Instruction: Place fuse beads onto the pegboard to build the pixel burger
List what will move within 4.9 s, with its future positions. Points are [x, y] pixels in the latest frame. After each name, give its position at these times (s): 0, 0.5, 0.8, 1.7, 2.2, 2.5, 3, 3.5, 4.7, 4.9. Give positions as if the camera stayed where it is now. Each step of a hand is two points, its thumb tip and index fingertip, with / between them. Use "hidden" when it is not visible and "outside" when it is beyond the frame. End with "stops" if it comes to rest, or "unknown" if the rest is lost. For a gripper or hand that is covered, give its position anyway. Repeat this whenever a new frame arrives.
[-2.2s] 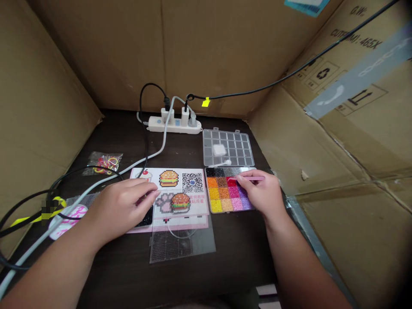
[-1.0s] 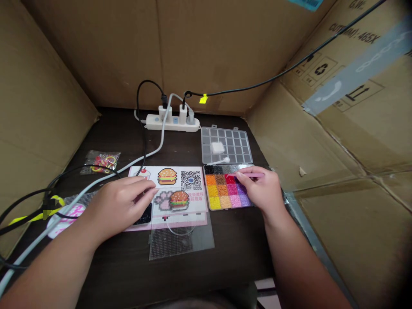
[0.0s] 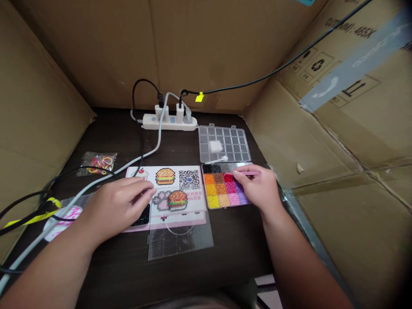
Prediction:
pink tweezers: [244, 173] [246, 173] [249, 173] [207, 198] [206, 198] [206, 198] [206, 197] [221, 191] [246, 177] [246, 176]
right hand: [234, 171]/[233, 173] [234, 171]/[235, 173] [235, 170]/[235, 171] [195, 198]/[195, 199] [196, 198]/[194, 199] [196, 198]/[195, 199] [195, 198]/[194, 199] [210, 190]/[209, 190] [235, 174]/[236, 177] [235, 175]/[236, 176]

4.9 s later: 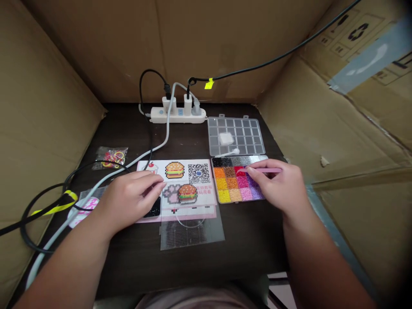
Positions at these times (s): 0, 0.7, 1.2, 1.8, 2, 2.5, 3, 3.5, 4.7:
pink tweezers: [261, 170] [251, 171] stops
right hand: [248, 168]/[249, 170] [236, 170]/[236, 172] stops

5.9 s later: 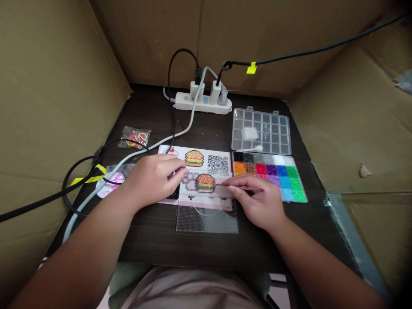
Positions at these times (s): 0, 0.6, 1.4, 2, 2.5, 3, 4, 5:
pink tweezers: [238, 187] [239, 187] [239, 186] [239, 186] [264, 179] [274, 178] [270, 176] [267, 173]
right hand: [231, 185]/[227, 187] [230, 184]/[227, 187] [230, 184]/[226, 187] [229, 184]/[226, 186] [251, 174]/[249, 173] [256, 172]/[254, 170] [257, 171]/[256, 168] [254, 168]/[253, 168]

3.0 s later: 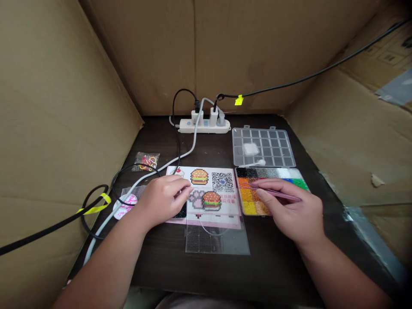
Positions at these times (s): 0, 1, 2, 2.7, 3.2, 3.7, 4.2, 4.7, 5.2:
pink tweezers: [275, 193] [272, 191] [270, 189] [272, 188] [275, 186] [281, 183] [279, 185] [286, 182] [280, 183]
left hand: [190, 188]/[192, 189] [189, 187]/[190, 188] [186, 186]/[188, 188] [183, 185]/[186, 186] [184, 185]/[186, 181] [179, 183]/[187, 180] [176, 182]/[187, 182] [177, 182]/[186, 180] [180, 183]/[187, 181]
right hand: [258, 188]/[255, 187] [259, 187]/[258, 184] [256, 184]/[256, 183] [258, 184]/[257, 183] [261, 182]/[261, 181] [265, 178]/[266, 178] [265, 180]/[265, 180] [270, 177]/[269, 178] [266, 180]/[265, 178]

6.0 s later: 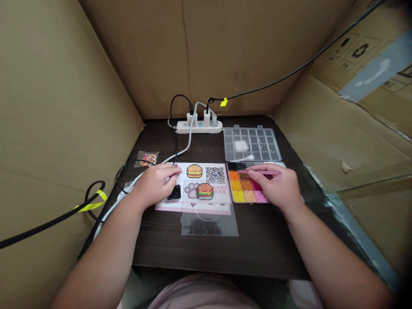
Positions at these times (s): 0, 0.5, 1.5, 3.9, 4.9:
left hand: [176, 174]/[184, 172] [177, 173]/[183, 171] [170, 169]/[151, 185] [161, 164]/[162, 158] [180, 173]/[181, 164]

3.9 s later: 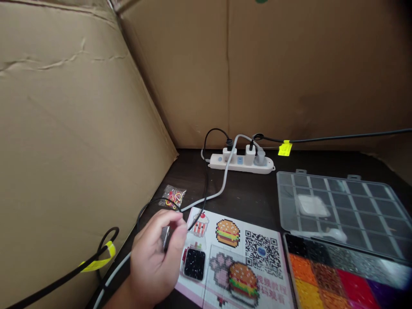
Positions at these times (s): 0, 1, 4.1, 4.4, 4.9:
left hand: [180, 228]/[182, 221] [206, 242]/[208, 226] unknown

